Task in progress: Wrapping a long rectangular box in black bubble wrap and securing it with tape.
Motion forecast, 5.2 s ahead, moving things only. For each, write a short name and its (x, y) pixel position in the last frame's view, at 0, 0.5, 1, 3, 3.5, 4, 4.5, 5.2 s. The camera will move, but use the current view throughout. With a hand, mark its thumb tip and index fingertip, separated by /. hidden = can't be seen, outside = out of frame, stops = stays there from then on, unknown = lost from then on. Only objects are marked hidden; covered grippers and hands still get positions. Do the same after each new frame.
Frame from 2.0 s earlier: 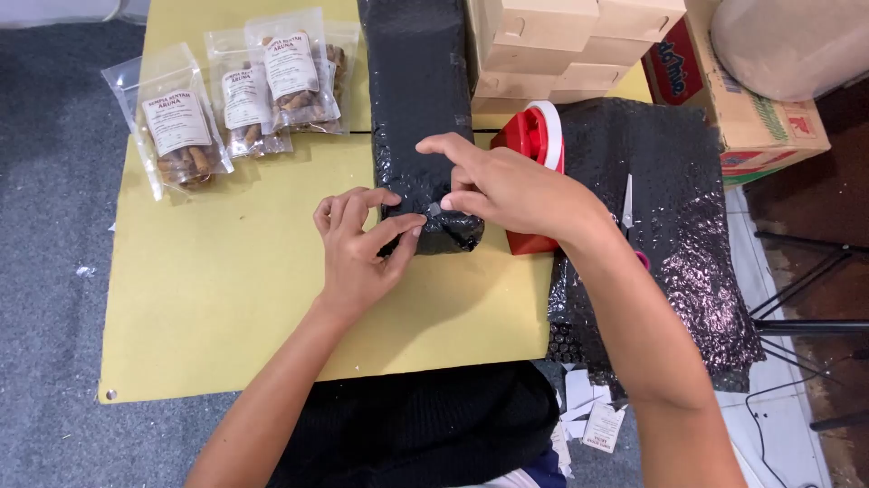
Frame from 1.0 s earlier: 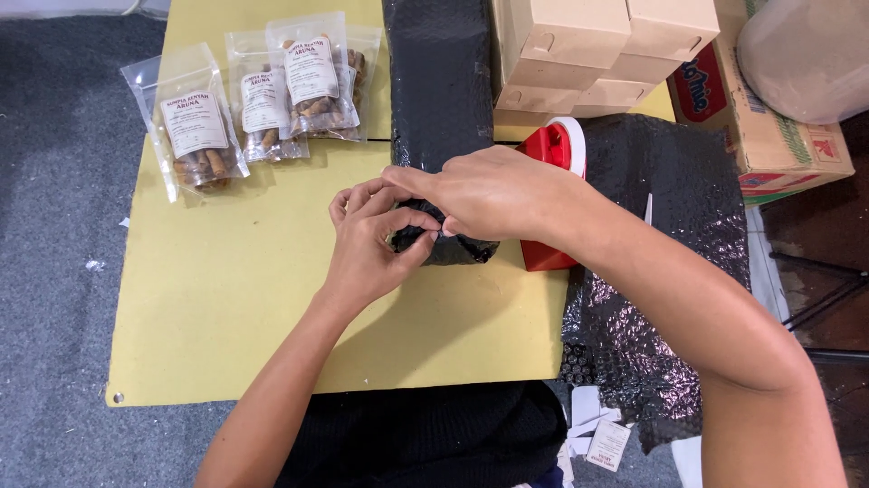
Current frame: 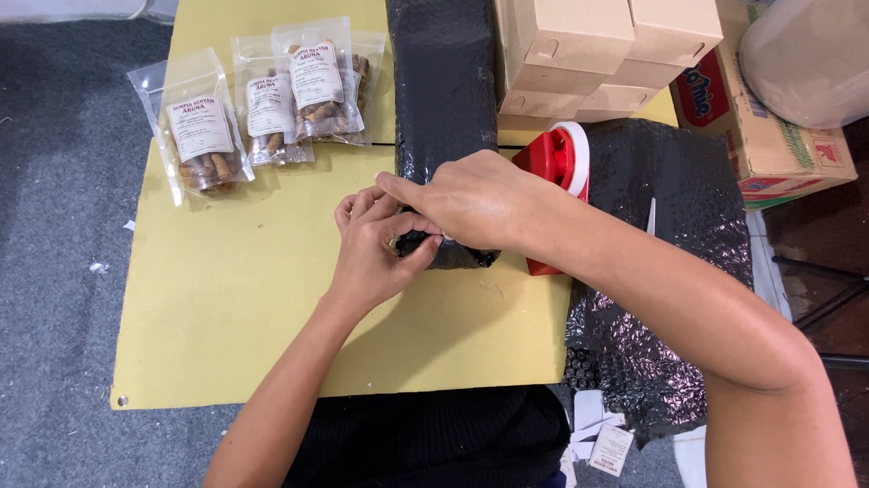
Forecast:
long box wrapped in black bubble wrap: (443, 102) (444, 101) (443, 92) (454, 132) (454, 137) (452, 144) stops
strip of clear tape: hidden hidden (445, 224) (463, 230) (463, 230) (463, 230) hidden hidden
left hand: (436, 241)/(436, 234) (435, 241)/(420, 221) (434, 241)/(427, 220) (410, 286)/(405, 266) (403, 275)/(399, 266) (447, 276)/(449, 281) (470, 262)/(460, 269) (456, 267)/(493, 255)
right hand: (450, 229)/(391, 188) (449, 225)/(391, 178) (449, 230)/(395, 147) (512, 286)/(517, 275) (466, 273)/(477, 265) (478, 277)/(481, 265) (460, 276)/(474, 270) (463, 280)/(489, 268)

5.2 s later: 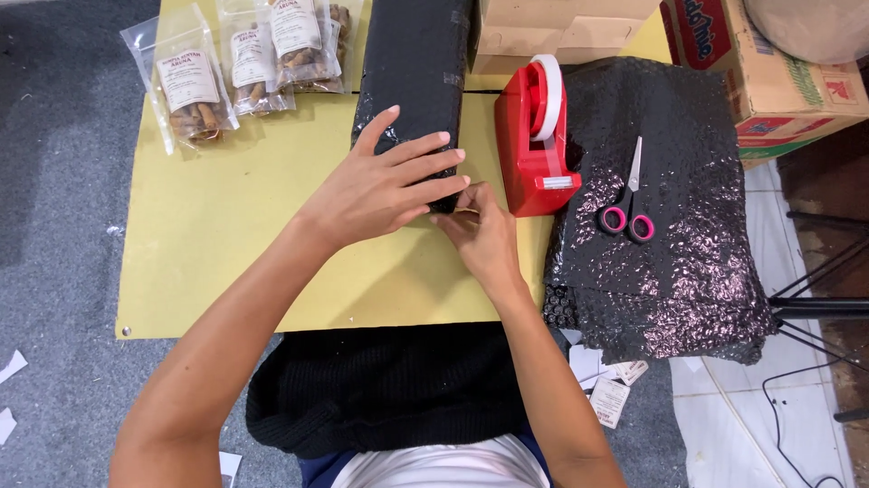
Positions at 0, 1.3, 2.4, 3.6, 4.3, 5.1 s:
strip of clear tape: hidden hidden (549, 162) (527, 221) (435, 202) (429, 193)
left hand: (428, 203)/(459, 183) (423, 194)/(448, 166) (426, 189)/(429, 169) (423, 191)/(428, 170) stops
right hand: (439, 219)/(464, 206) (426, 206)/(456, 197) (553, 168)/(543, 168) (529, 222)/(528, 208) (439, 211)/(444, 208) (432, 200)/(452, 208)

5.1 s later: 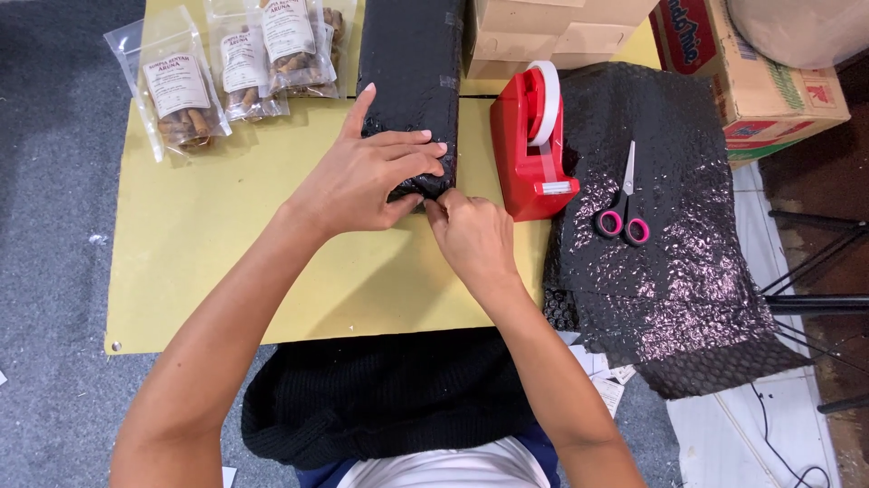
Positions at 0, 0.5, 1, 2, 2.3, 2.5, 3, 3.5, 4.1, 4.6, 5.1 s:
long box wrapped in black bubble wrap: (410, 76) (411, 76) (409, 74) (409, 74) (410, 74) (407, 73) (404, 69) (402, 62) (396, 64) (402, 72) (404, 70)
strip of clear tape: (428, 199) (442, 205) (442, 207) (460, 199) (458, 188) (457, 183) (462, 174) hidden hidden hidden hidden
left hand: (418, 197)/(434, 175) (425, 193)/(439, 174) (425, 191)/(438, 173) (436, 181)/(440, 191) (435, 178)/(438, 187) (428, 174)/(437, 184) (421, 158)/(438, 173) (413, 186)/(447, 160) (361, 220)/(355, 193) (409, 216)/(381, 192) (410, 205)/(387, 198)
right hand: (431, 206)/(451, 214) (450, 217)/(453, 213) (458, 215)/(453, 212) (460, 202)/(480, 200) (457, 194)/(474, 187) (454, 187)/(468, 183) (468, 180)/(478, 176) (437, 202)/(453, 172) (412, 188)/(401, 151) (422, 199)/(434, 147) (417, 191)/(437, 149)

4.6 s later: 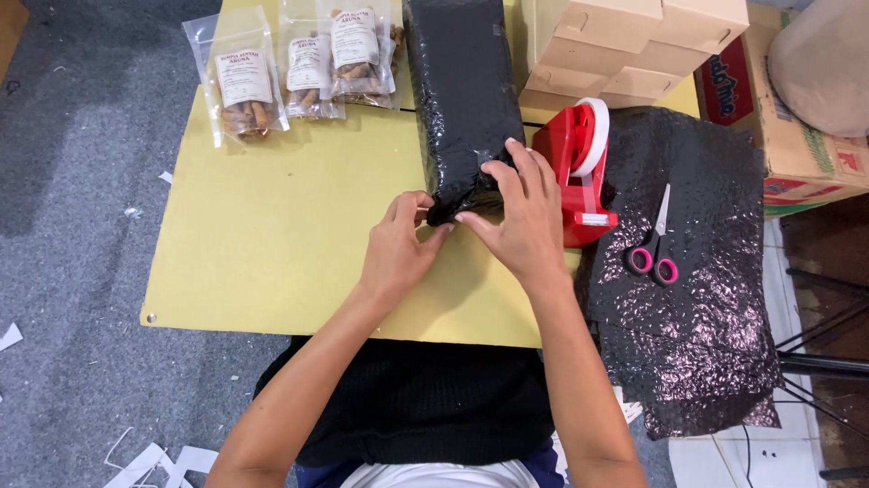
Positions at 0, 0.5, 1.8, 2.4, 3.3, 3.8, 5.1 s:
long box wrapped in black bubble wrap: (463, 92) (464, 91) (467, 87) (466, 86) (468, 96) (467, 87) (333, 156)
strip of clear tape: hidden hidden (596, 190) (589, 234) (496, 225) (521, 172) hidden
left hand: (447, 228)/(425, 202) (449, 217)/(429, 208) (447, 213)/(432, 207) (447, 212)/(433, 207) (421, 204)/(420, 168) (463, 88)/(422, 94) (418, 205)/(328, 211)
right hand: (463, 214)/(485, 166) (458, 205)/(486, 168) (594, 208)/(595, 201) (581, 246)/(585, 241) (497, 233)/(497, 231) (516, 180)/(534, 171) (465, 152)/(506, 129)

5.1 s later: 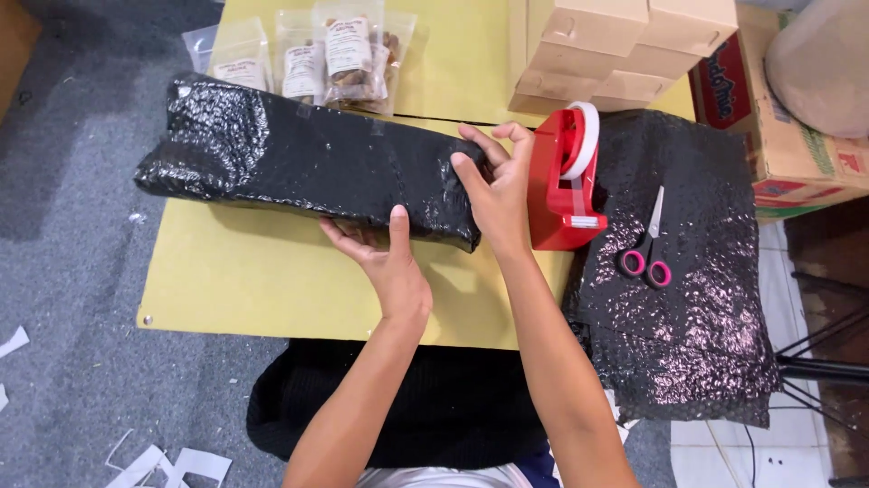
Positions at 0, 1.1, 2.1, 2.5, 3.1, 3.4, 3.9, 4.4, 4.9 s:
long box wrapped in black bubble wrap: (323, 160) (325, 161) (321, 160) (316, 161) (316, 161) (316, 159) (318, 157) (317, 154) (295, 157)
strip of clear tape: hidden (518, 212) (489, 202) (484, 205) (486, 216) (482, 212) (484, 218) hidden hidden
left hand: (409, 208)/(321, 214) (469, 218)/(481, 199) (469, 216)/(491, 187) (469, 216)/(476, 196) (469, 211)/(476, 189) (470, 211)/(476, 189) (468, 217)/(490, 184) (357, 197)/(381, 192) (297, 247)/(276, 223)
right hand: (454, 156)/(495, 133) (519, 218)/(516, 215) (492, 206)/(489, 199) (486, 212)/(488, 203) (485, 220)/(498, 219) (477, 217)/(491, 207) (489, 220)/(502, 205) (469, 183)/(488, 153) (423, 229)/(407, 115)

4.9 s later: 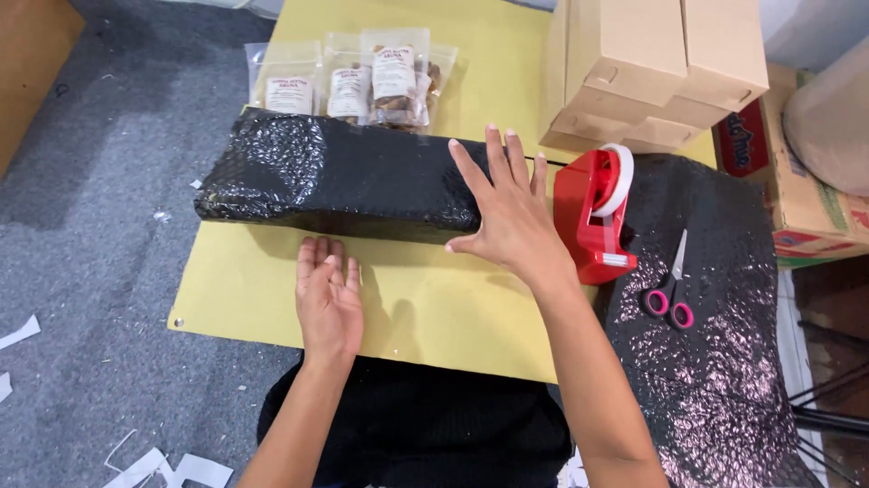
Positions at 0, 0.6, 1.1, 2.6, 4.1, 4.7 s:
long box wrapped in black bubble wrap: (346, 176) (353, 199) (369, 244) (489, 185) stops
left hand: (334, 261)/(311, 235) (364, 311)/(348, 277) (395, 357)/(402, 295) (452, 176)/(438, 155) (429, 315)/(458, 264) (442, 286)/(460, 277)
right hand: (456, 253)/(454, 145) (482, 246)/(454, 156) (525, 211)/(463, 162) (532, 185)/(547, 156) (498, 330)/(519, 253) (483, 302)/(500, 262)

